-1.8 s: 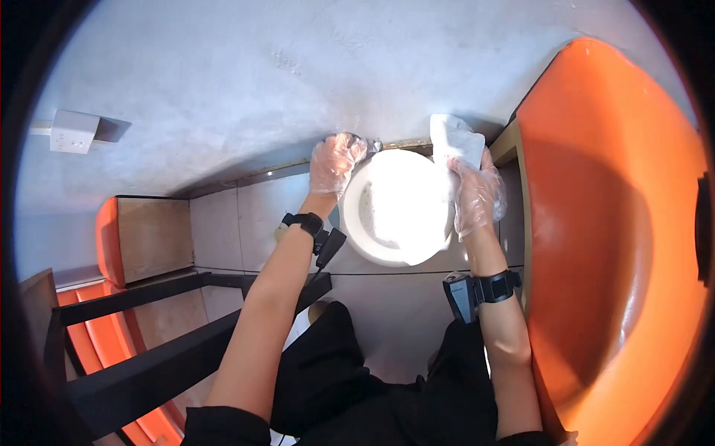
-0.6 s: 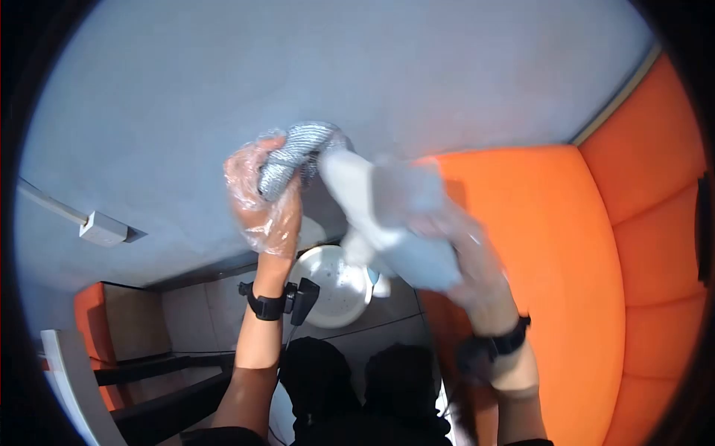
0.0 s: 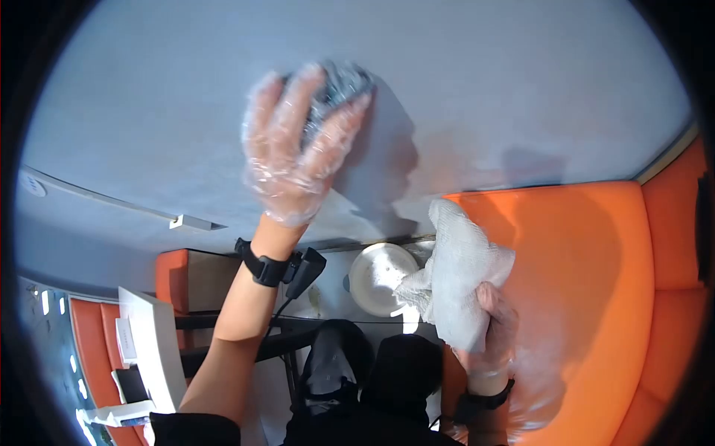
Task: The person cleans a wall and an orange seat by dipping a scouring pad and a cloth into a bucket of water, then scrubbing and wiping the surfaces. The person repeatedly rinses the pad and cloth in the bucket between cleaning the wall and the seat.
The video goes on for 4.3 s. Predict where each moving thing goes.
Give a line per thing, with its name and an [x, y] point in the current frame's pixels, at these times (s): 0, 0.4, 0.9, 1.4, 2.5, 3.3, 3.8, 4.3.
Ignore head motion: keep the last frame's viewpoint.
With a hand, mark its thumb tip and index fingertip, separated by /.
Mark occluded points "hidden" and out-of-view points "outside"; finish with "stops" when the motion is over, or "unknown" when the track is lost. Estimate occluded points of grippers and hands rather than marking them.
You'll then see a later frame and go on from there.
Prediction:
silver mesh scouring pad: [333, 94] [339, 114] [186, 118] [166, 103] [235, 169] [168, 193] [147, 182] [148, 195]
pale grey cloth: [458, 273] [431, 279] [438, 274] [334, 189] [228, 109] [279, 121] [432, 234] [419, 231]
left hand: [341, 115]/[367, 95] [347, 153]/[376, 131] [213, 160]/[195, 136] [193, 143]/[159, 115] [250, 193]/[233, 175] [183, 194]/[160, 196] [164, 180]/[141, 177] [157, 180]/[144, 185]
right hand: [499, 300]/[485, 277] [444, 302]/[449, 265] [458, 276]/[440, 244] [269, 228]/[326, 87] [304, 115]/[197, 114] [348, 137]/[252, 124] [407, 243]/[434, 172] [399, 249]/[420, 170]

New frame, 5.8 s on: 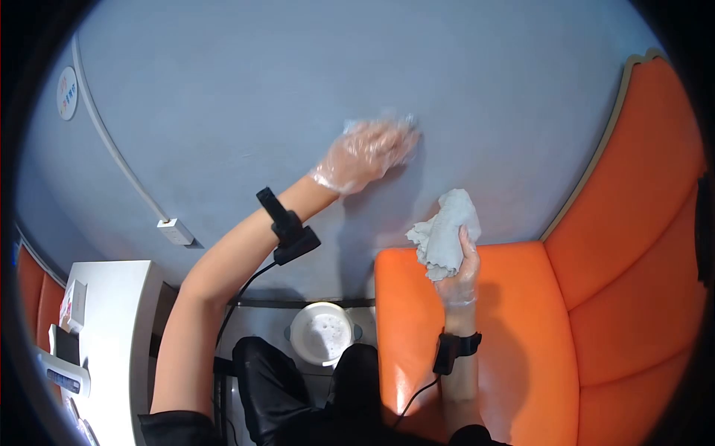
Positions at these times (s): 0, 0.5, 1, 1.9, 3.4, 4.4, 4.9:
silver mesh scouring pad: [400, 128] [399, 117] [409, 136] [364, 200] [326, 266] [317, 169] [352, 170]
pale grey cloth: [446, 232] [455, 231] [448, 237] [453, 238] [377, 243] [447, 269] [447, 269]
left hand: [393, 152]/[419, 133] [379, 136]/[410, 116] [398, 159]/[426, 143] [358, 223]/[381, 211] [320, 258]/[328, 252] [315, 198]/[311, 172] [340, 198]/[353, 176]
right hand: [469, 226]/[443, 215] [475, 225]/[455, 211] [463, 229]/[444, 223] [470, 231]/[451, 225] [373, 250]/[393, 230] [349, 243]/[357, 228] [372, 241]/[378, 229]

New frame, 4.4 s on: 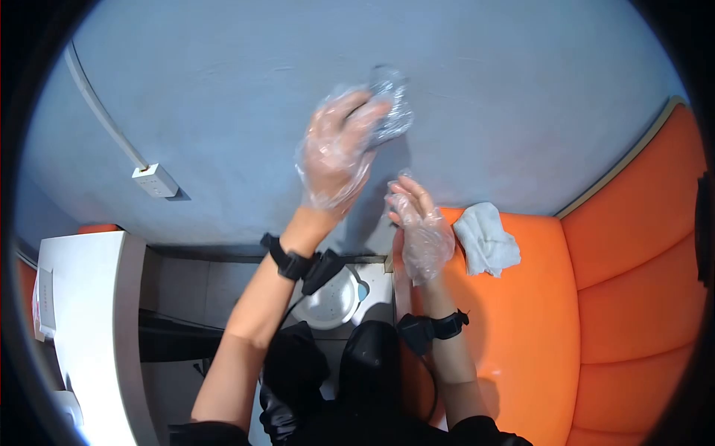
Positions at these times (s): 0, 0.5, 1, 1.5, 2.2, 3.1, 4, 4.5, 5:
silver mesh scouring pad: [387, 106] [421, 116] [414, 132] [417, 87] [450, 79] [365, 110] [310, 205] [329, 218] [341, 199]
left hand: [372, 141]/[383, 108] [398, 145]/[423, 123] [398, 155]/[421, 141] [384, 115]/[417, 92] [338, 224]/[336, 209] [285, 222]/[284, 215] [286, 216]/[283, 209] [328, 213]/[324, 202] [340, 215]/[340, 190]
right hand: [399, 199]/[401, 181] [421, 199]/[422, 185] [431, 194]/[429, 183] [431, 194]/[427, 184] [436, 97]/[469, 73] [378, 150]/[349, 107] [325, 216]/[310, 206] [339, 209]/[330, 210] [408, 205]/[382, 207]

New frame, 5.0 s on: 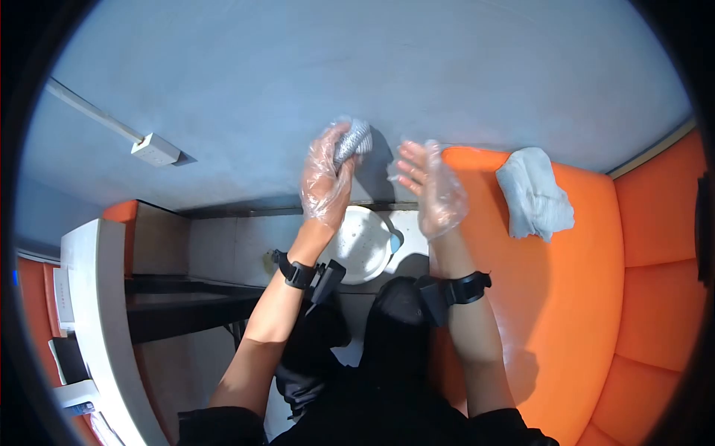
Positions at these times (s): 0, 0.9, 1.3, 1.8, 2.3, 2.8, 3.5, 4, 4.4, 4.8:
silver mesh scouring pad: [353, 139] [396, 171] [397, 170] [405, 166] [400, 164] [397, 182] [380, 153] [375, 154] [374, 143] [370, 160]
left hand: [354, 158]/[349, 128] [393, 183]/[400, 176] [393, 180]/[404, 170] [400, 179]/[406, 172] [404, 173]/[403, 164] [389, 185]/[396, 176] [364, 169]/[360, 148] [368, 168]/[362, 161] [361, 158]/[360, 150] [336, 137]/[351, 162]
right hand: [437, 144]/[407, 147] [487, 134]/[462, 131] [479, 135]/[455, 133] [477, 138]/[456, 135] [436, 148]/[424, 148] [405, 179]/[408, 179] [378, 148]/[391, 149] [378, 150]/[380, 162] [370, 154]/[371, 154] [366, 160]/[376, 155]

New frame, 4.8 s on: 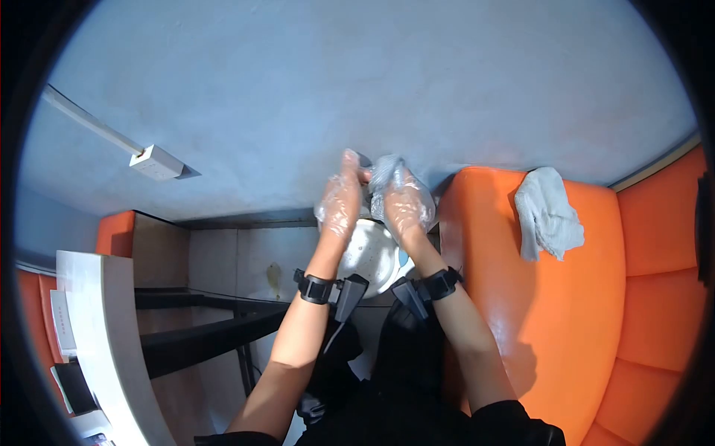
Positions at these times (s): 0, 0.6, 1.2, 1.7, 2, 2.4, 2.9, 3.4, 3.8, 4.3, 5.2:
silver mesh scouring pad: [387, 178] [415, 189] [438, 195] [457, 169] [439, 181] [437, 187] [445, 160] [503, 21] [543, 27] hidden [644, 116]
pale grey cloth: [547, 214] [547, 214] [547, 214] [547, 214] [547, 214] [547, 214] [547, 214] [547, 214] [554, 196] [590, 199] [603, 216]
left hand: [356, 156]/[369, 181] [419, 185]/[411, 160] [441, 189]/[430, 178] [456, 174]/[455, 154] [425, 190]/[435, 180] [427, 188]/[437, 182] [433, 177]/[445, 161] [494, 65]/[529, 55] [524, 56]/[562, 56] [575, 9]/[599, 13] [625, 127]/[635, 127]
right hand: [383, 179]/[392, 172] [418, 191]/[423, 179] [493, 165]/[502, 140] [497, 165]/[502, 147] [503, 163]/[509, 147] [496, 163]/[503, 147] [483, 163]/[485, 144] [514, 201]/[543, 171] [539, 207]/[552, 183] [589, 203]/[593, 187] [625, 229]/[610, 202]

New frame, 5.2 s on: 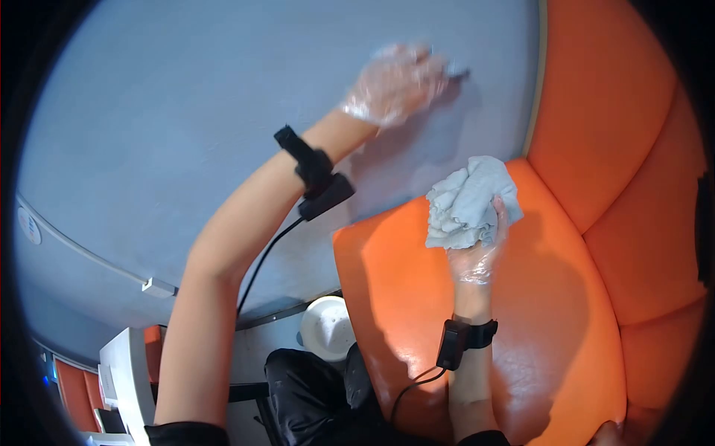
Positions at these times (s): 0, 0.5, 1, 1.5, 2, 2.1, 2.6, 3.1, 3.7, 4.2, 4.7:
silver mesh scouring pad: [445, 71] [464, 119] [466, 148] outside [501, 50] [495, 112] [446, 167] [442, 162] [388, 194] [433, 169] [360, 215]
pale grey cloth: [471, 203] [485, 207] [487, 208] [485, 209] [489, 210] [488, 210] [492, 209] [490, 211] [491, 211] [489, 210] [479, 210]
left hand: [429, 105]/[444, 91] [452, 130]/[455, 123] [459, 165]/[465, 158] [424, 33]/[436, 17] [477, 63]/[492, 57] [478, 113]/[492, 110] [433, 184]/[442, 173] [445, 181]/[447, 168] [383, 212]/[390, 203] [430, 190]/[437, 182] [358, 232]/[360, 223]
right hand: [501, 198]/[478, 183] [516, 208]/[495, 187] [514, 210]/[500, 195] [513, 207]/[499, 193] [516, 208]/[501, 197] [515, 208]/[502, 195] [519, 208]/[504, 195] [519, 210]/[505, 195] [518, 210]/[507, 195] [516, 208]/[502, 194] [507, 206]/[492, 192]

